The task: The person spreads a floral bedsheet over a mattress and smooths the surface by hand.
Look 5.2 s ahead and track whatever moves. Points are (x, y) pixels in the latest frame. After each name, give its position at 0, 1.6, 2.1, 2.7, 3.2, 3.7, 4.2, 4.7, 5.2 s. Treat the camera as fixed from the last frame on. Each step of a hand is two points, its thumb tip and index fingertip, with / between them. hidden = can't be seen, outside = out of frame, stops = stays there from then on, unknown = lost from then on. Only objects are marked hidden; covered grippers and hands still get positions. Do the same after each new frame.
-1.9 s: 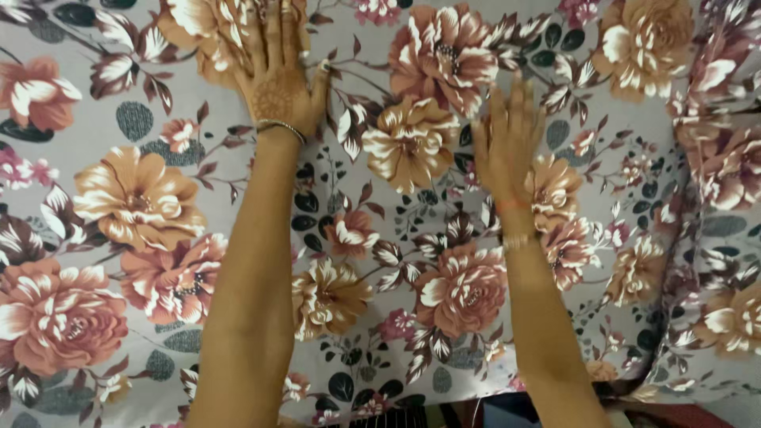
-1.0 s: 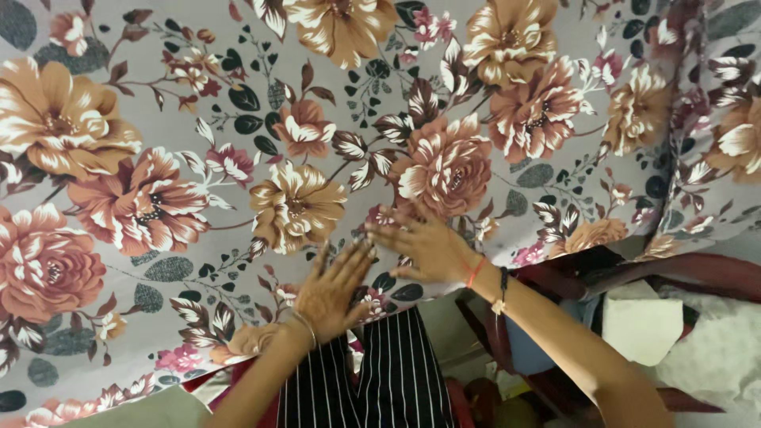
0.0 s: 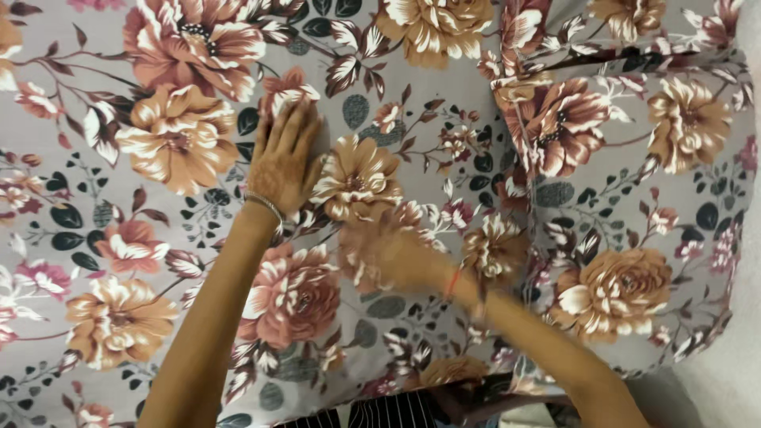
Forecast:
grey floral bedsheet: (178, 137) outside (171, 33) (180, 9) (273, 131) (265, 212) (271, 230) (248, 228) (269, 205)
left hand: (324, 163)/(317, 122) outside outside outside (427, 198)/(417, 147) (430, 351)/(426, 298) (428, 402)/(426, 360) outside/(399, 397) (354, 416)/(341, 378)
right hand: (368, 276)/(354, 255) outside outside (382, 23)/(377, 8) (485, 172)/(482, 147) (508, 290)/(512, 263) (478, 376)/(471, 357) (460, 411)/(460, 379) outside/(381, 411)

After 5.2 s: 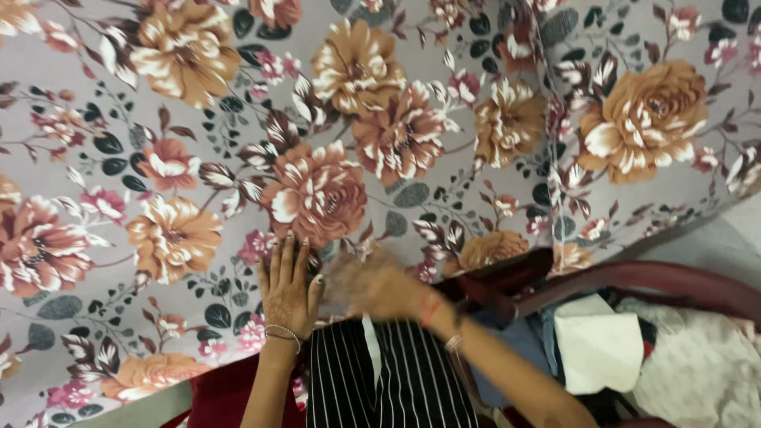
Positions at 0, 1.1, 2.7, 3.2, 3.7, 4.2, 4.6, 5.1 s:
grey floral bedsheet: (187, 53) outside outside outside outside outside outside outside
left hand: (318, 274)/(300, 239) outside outside outside outside outside outside outside
right hand: (357, 291)/(350, 276) outside outside unknown

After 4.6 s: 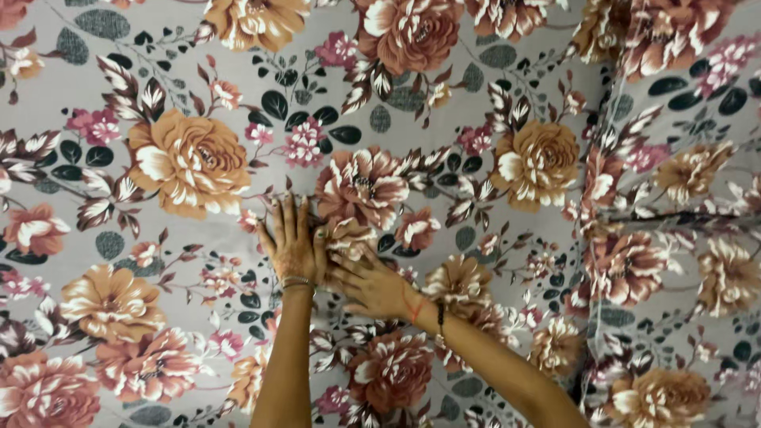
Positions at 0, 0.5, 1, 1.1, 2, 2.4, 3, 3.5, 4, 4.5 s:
grey floral bedsheet: (347, 244) (356, 260) (325, 293) (321, 306) (311, 272) (323, 253) (311, 261) (317, 268) (312, 272) (330, 268)
left hand: (322, 230)/(301, 199) (328, 250)/(315, 219) outside/(298, 413) outside outside outside outside outside outside outside
right hand: (348, 292)/(337, 278) (371, 286)/(370, 263) (377, 414)/(381, 394) (383, 424)/(399, 398) outside outside outside outside outside outside

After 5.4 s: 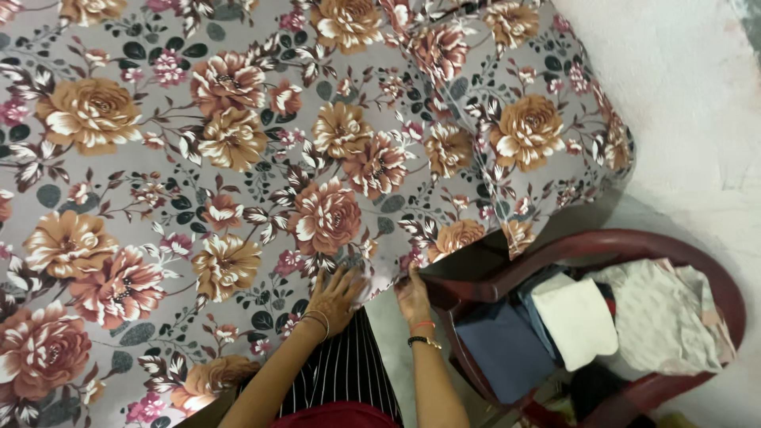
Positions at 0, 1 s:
left hand: (356, 314)/(368, 277) (387, 292)/(395, 256)
right hand: (415, 263)/(408, 257) (439, 238)/(435, 234)

